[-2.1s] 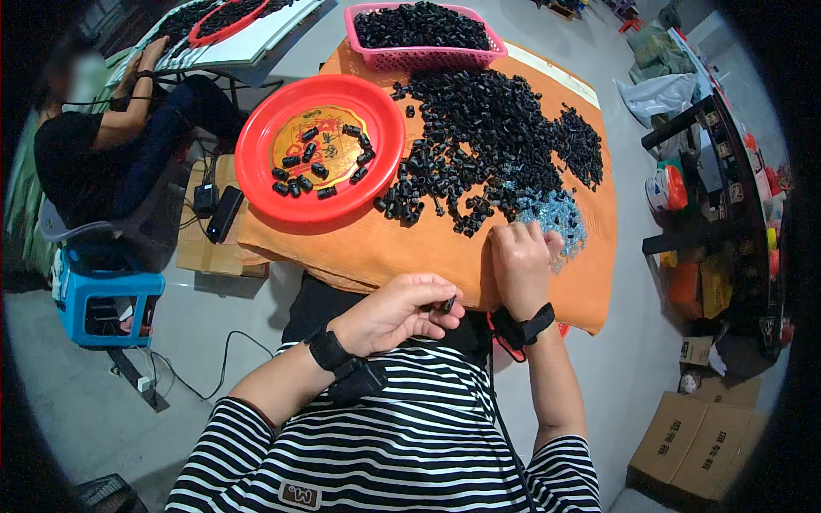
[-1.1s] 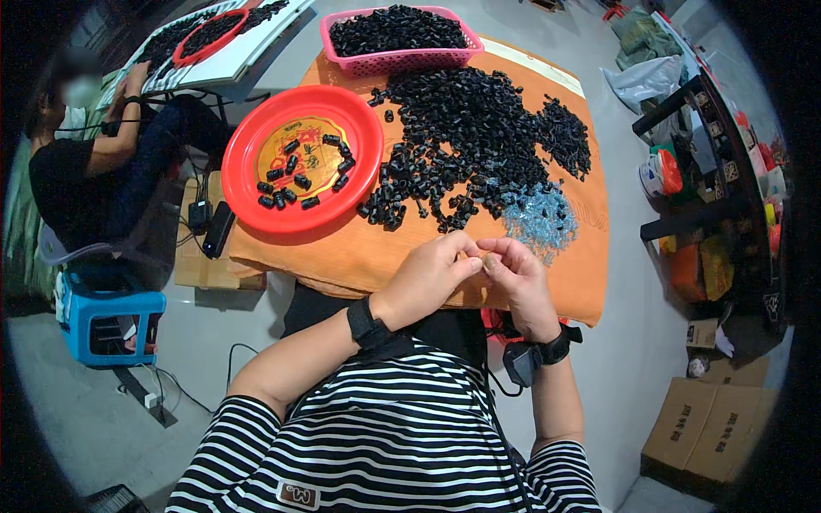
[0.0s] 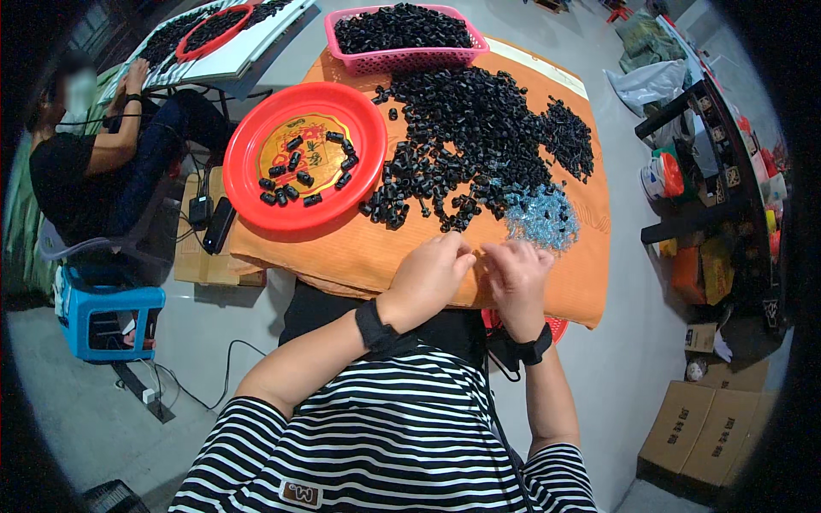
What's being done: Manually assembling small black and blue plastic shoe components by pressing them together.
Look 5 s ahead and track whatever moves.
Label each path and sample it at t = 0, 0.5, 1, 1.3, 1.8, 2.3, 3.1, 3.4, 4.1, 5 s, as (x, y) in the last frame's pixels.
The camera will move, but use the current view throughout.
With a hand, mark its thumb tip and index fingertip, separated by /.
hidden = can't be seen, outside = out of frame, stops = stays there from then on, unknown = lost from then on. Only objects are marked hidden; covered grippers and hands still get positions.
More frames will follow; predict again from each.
black plastic cylinder piece: hidden (411, 259) (376, 214) (355, 187) (324, 148) stops
left hand: (467, 255)/(460, 245) (409, 220)/(443, 231) (334, 166)/(327, 144) (364, 174)/(363, 160) (421, 196)/(427, 175) (416, 199)/(424, 191) (433, 220)/(430, 207) (434, 231)/(444, 211) (435, 257)/(445, 238) (434, 292)/(448, 288)
right hand: (492, 261)/(492, 247) (479, 266)/(480, 259) (438, 225)/(435, 216) (432, 214)/(431, 216) (529, 175)/(533, 180) (543, 184)/(545, 182) (487, 225)/(471, 198) (486, 232)/(471, 206) (489, 230)/(479, 201) (474, 293)/(474, 286)

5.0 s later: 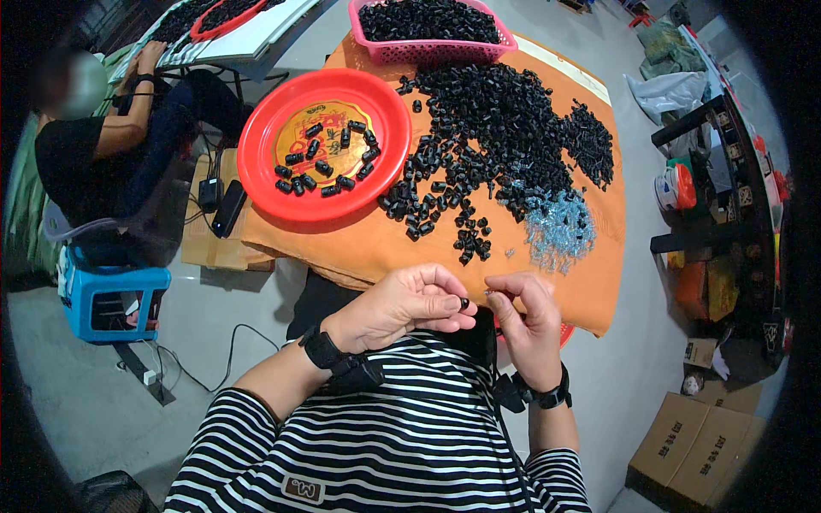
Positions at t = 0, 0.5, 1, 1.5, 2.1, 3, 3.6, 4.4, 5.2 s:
black plastic cylinder piece: (463, 304) (463, 312) (463, 308) (464, 311) (465, 314) (463, 305) (465, 308) (475, 287) (471, 318)
small translucent blue insert: (489, 292) (468, 308) (468, 305) hidden hidden hidden hidden hidden hidden
left hand: (451, 294)/(465, 290) (457, 308)/(463, 302) (457, 307)/(461, 302) (456, 303)/(461, 299) (460, 314)/(466, 313) (455, 306)/(461, 300) (456, 303)/(462, 309) (476, 274)/(477, 281) (473, 304)/(468, 319)
right hand: (490, 297)/(491, 290) (471, 318)/(471, 306) (476, 311)/(474, 301) (467, 314)/(466, 295) (476, 272)/(468, 249) (470, 302)/(476, 303) (456, 323)/(467, 302) (469, 297)/(486, 272) (463, 324)/(475, 303)

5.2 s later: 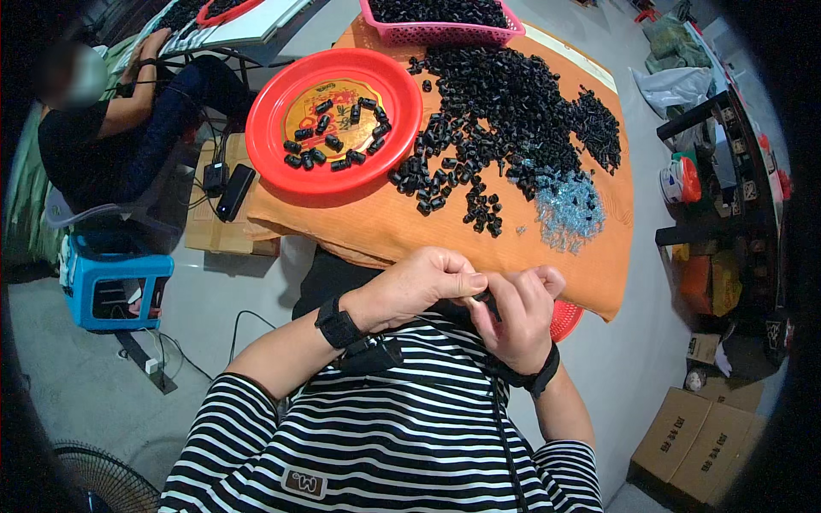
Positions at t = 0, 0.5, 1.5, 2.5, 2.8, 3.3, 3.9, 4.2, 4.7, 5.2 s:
black plastic cylinder piece: (482, 294) (460, 247) hidden (426, 210) (429, 222) (435, 241) (442, 266) stops
small black plastic cap: hidden hidden hidden hidden hidden hidden hidden hidden (512, 257) (492, 273)
left hand: (484, 279)/(479, 295) (451, 241)/(457, 250) (438, 220)/(427, 212) (427, 217)/(424, 205) (447, 232)/(433, 231) (472, 271)/(482, 269) (472, 271)/(479, 271) (474, 277)/(481, 274) (472, 274)/(482, 276) (480, 282)/(482, 276)
right hand: (474, 300)/(486, 278) (532, 240)/(529, 221) (547, 246)/(547, 237) (540, 235)/(538, 229) (550, 235)/(548, 215) (495, 276)/(497, 265) (489, 279)/(490, 263) (496, 235)/(511, 231) (511, 266)/(510, 248) (495, 282)/(494, 262)

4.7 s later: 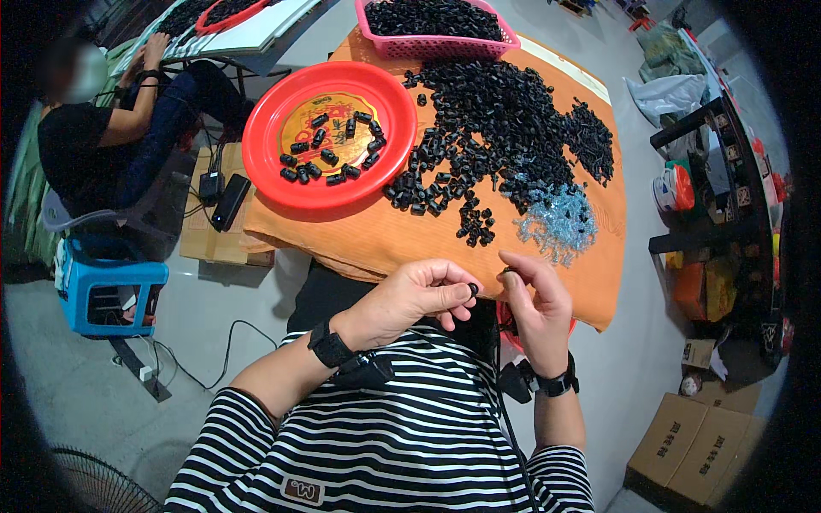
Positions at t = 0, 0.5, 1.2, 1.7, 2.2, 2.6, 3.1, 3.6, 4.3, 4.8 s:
black plastic cylinder piece: (437, 285) (437, 286) hidden hidden hidden hidden hidden hidden hidden (326, 173)
black plastic cylinder piece: (472, 290) (476, 294) (479, 297) (481, 300) (479, 299) (480, 300) (472, 308) (417, 242) (339, 154) (358, 152)
small black plastic cap: (505, 271) (485, 287) hidden hidden hidden hidden hidden hidden hidden hidden
left hand: (466, 288)/(476, 289) (474, 296)/(475, 290) (475, 296)/(476, 300) (474, 292)/(473, 302) (476, 287)/(477, 297) (477, 287)/(478, 297) (470, 290)/(466, 312) (448, 257)/(462, 265) (355, 158)/(349, 143) (494, 340)/(542, 326)
right hand: (504, 279)/(504, 262) (488, 296)/(488, 277) (490, 302)/(485, 279) (461, 320)/(481, 284) (463, 314)/(485, 280) (464, 314)/(488, 282) (465, 316)/(479, 295) (541, 250)/(544, 223) (532, 232)/(534, 227) (536, 237)/(545, 239)

